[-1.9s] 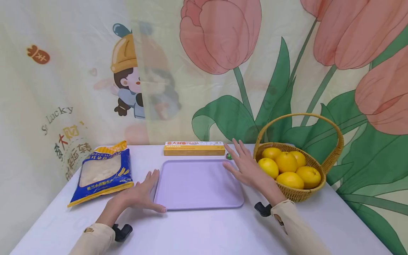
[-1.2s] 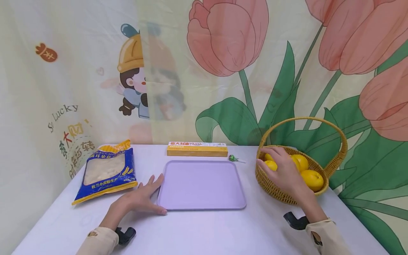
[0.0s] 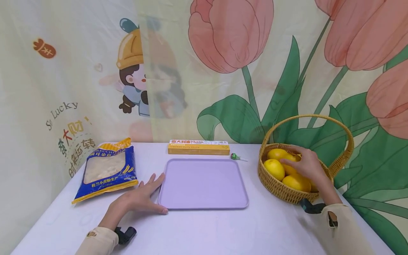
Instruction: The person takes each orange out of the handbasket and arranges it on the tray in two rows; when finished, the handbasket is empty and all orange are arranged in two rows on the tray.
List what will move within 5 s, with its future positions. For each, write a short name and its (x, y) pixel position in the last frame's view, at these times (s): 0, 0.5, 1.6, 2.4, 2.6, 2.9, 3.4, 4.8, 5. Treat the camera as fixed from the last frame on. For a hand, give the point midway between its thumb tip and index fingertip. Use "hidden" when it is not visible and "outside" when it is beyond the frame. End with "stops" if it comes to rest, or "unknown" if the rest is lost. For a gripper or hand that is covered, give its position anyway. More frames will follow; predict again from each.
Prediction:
orange: (291, 164) (292, 163) (296, 156) (265, 162) (244, 164) (214, 166) (190, 165) (181, 160) (181, 160)
right hand: (283, 155) (291, 160) (297, 150) (263, 158) (242, 159) (212, 161) (187, 162) (183, 154) (190, 148)

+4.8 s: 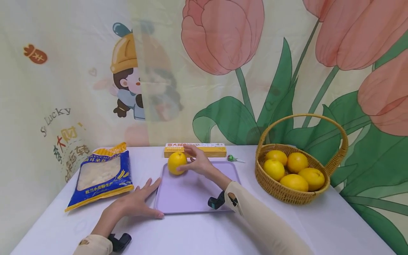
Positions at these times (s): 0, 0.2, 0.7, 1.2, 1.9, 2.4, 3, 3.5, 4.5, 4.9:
orange: (297, 162) (297, 162) (297, 162) (297, 162) (297, 162) (297, 162) (295, 162) (295, 162) (291, 153) (276, 156)
right hand: (179, 157) (186, 151) (211, 155) (257, 147) (292, 147) (297, 153) (294, 158) (295, 156) (291, 147) (279, 151)

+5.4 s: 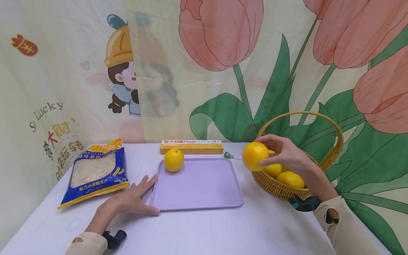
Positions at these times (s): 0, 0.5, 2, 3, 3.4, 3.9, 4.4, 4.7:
orange: (256, 157) (229, 156) (203, 159) stops
right hand: (257, 152) (229, 152) (202, 156) (199, 157) (198, 158) (206, 148) (215, 148) (226, 155)

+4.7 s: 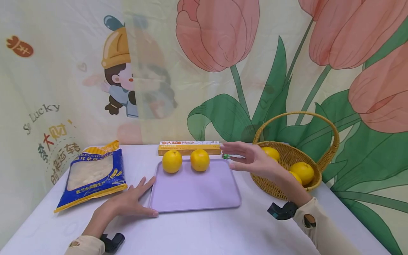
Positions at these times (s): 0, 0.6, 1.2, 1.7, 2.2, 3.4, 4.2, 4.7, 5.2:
orange: (270, 154) (270, 154) (270, 154) (270, 154) (266, 155) (275, 153) (273, 150) (253, 148) (234, 152)
right hand: (225, 155) (259, 152) (274, 141) (272, 149) (270, 152) (273, 152) (269, 147) (252, 144) (233, 148)

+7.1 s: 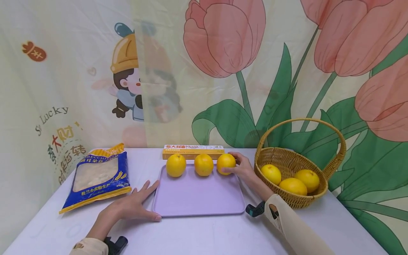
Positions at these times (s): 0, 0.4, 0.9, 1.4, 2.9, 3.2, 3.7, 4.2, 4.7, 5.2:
orange: (271, 174) (271, 174) (271, 174) (271, 174) (271, 174) (271, 174) (272, 169) (269, 165) (267, 157) (253, 165)
right hand: (224, 161) (225, 161) (230, 159) (240, 159) (278, 151) (278, 161) (270, 161) (269, 159) (270, 150) (261, 157)

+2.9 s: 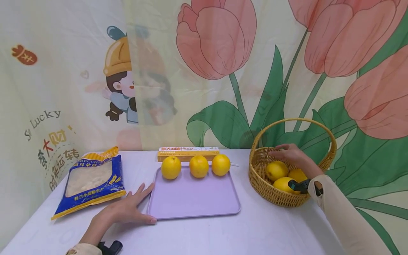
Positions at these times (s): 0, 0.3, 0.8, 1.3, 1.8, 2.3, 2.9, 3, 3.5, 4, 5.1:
orange: (277, 171) (277, 171) (263, 167) (260, 164) (257, 156) (239, 162) (204, 184) (197, 186) (173, 194) (167, 195) (164, 196)
right hand: (272, 151) (272, 160) (265, 160) (263, 159) (263, 150) (255, 157) (209, 179) (201, 181) (174, 191) (168, 192) (164, 193)

